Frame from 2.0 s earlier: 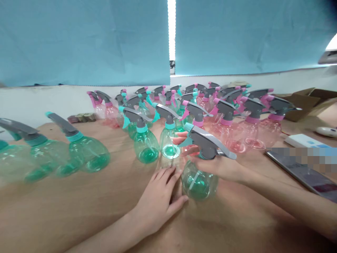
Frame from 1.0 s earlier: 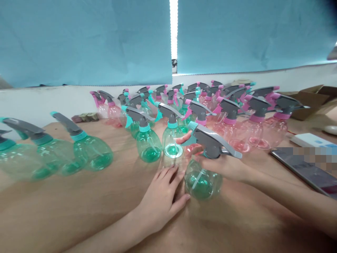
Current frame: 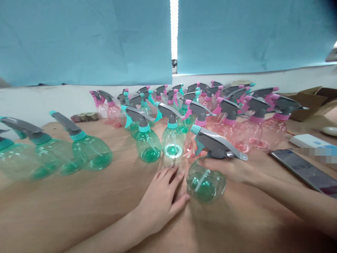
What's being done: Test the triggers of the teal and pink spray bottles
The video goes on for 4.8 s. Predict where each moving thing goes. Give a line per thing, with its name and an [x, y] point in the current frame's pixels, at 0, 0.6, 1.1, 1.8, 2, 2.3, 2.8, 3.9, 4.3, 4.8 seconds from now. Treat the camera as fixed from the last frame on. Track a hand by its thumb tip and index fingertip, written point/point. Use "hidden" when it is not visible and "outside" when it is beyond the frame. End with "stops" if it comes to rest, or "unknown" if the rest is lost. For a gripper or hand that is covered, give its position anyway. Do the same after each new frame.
right hand: [199, 158]/[196, 159] [198, 161]/[177, 137] [197, 159]/[178, 134] [195, 158]/[177, 131] [196, 158]/[178, 129] [195, 158]/[178, 132] [201, 161]/[188, 155] [193, 157]/[179, 140] stops

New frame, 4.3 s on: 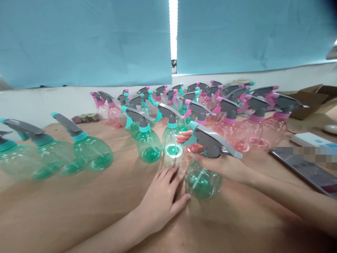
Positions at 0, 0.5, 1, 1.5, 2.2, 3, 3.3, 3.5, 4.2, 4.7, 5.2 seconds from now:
pale teal spray bottle: [206, 169] [205, 169] [205, 169] [208, 171] [207, 171] [207, 172] [207, 172] [207, 172] [209, 172] [209, 173] [175, 181]
left hand: [188, 196]/[186, 177] [189, 196]/[187, 177] [189, 197]/[186, 177] [187, 196]/[186, 176] [188, 196]/[186, 177] [188, 196]/[185, 177] [188, 196]/[187, 177] [188, 197]/[187, 177] [187, 195]/[187, 177] [187, 198]/[188, 176] [173, 211]/[166, 175]
right hand: [192, 156]/[179, 136] [192, 156]/[179, 138] [193, 157]/[178, 136] [200, 161]/[192, 154] [197, 160]/[178, 140] [191, 161]/[177, 144] [191, 161]/[176, 137] [192, 161]/[177, 136] [197, 161]/[191, 155] [197, 163]/[179, 146] [158, 173]/[147, 143]

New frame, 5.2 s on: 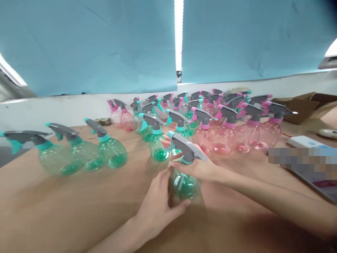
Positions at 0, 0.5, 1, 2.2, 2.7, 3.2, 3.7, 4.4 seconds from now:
pale teal spray bottle: [186, 172] [141, 169] [134, 148] [135, 145] stops
deep teal spray bottle: [158, 141] [158, 141] [158, 141] [189, 176] [222, 181] [216, 169] [216, 166] [216, 165]
left hand: [184, 200]/[177, 169] [148, 183]/[136, 161] [139, 158]/[127, 146] [198, 206]/[184, 164] [231, 216]/[215, 167] [210, 205]/[201, 163] [202, 204]/[200, 164] [202, 204]/[199, 169]
right hand: [173, 165]/[163, 141] [138, 185]/[142, 155] [156, 151]/[164, 135] [180, 197]/[187, 169] [215, 171]/[208, 150] [208, 159]/[196, 149] [211, 157]/[216, 154] [208, 155]/[193, 141]

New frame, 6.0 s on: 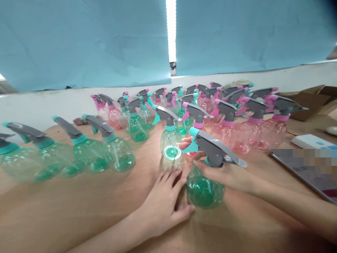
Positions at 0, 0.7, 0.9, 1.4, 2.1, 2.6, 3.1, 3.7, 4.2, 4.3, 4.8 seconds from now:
right hand: [198, 163]/[184, 151] [204, 167]/[200, 167] [199, 167]/[189, 153] [198, 167]/[192, 161] [201, 166]/[195, 160] [202, 167]/[196, 160] [202, 165]/[196, 163] [203, 166]/[209, 171] [203, 168]/[190, 165] [202, 167]/[186, 160] [194, 161]/[180, 142]

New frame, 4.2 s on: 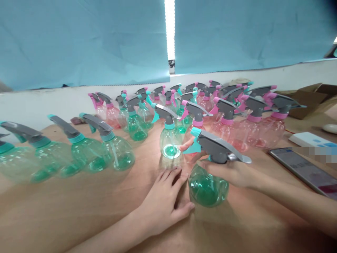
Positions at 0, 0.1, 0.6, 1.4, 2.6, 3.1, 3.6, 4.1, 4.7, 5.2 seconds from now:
right hand: [203, 166]/[190, 163] [201, 165]/[185, 158] [193, 159]/[179, 141] [197, 159]/[193, 159] [200, 162]/[207, 167] [203, 161]/[206, 168] [201, 161]/[199, 164] [197, 159]/[195, 158] [199, 160]/[196, 160] [198, 161]/[199, 165]

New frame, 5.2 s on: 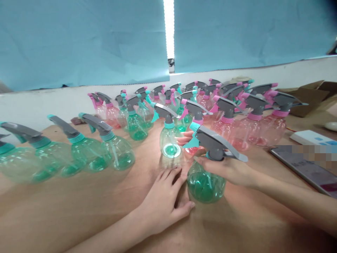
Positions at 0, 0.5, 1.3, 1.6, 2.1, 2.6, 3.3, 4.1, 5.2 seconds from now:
deep teal spray bottle: [209, 171] [209, 171] [210, 171] [208, 171] [207, 172] [161, 165] [142, 146] [143, 141] [143, 141]
pale teal spray bottle: [170, 136] [170, 136] [170, 136] [170, 136] [170, 136] [170, 136] [170, 136] [170, 136] [169, 151]
left hand: [192, 206]/[191, 176] [192, 205]/[191, 177] [192, 206]/[190, 177] [192, 204]/[189, 178] [192, 204]/[189, 178] [143, 204]/[147, 186] [134, 191]/[139, 177] [137, 191]/[142, 178] [167, 186]/[158, 168]

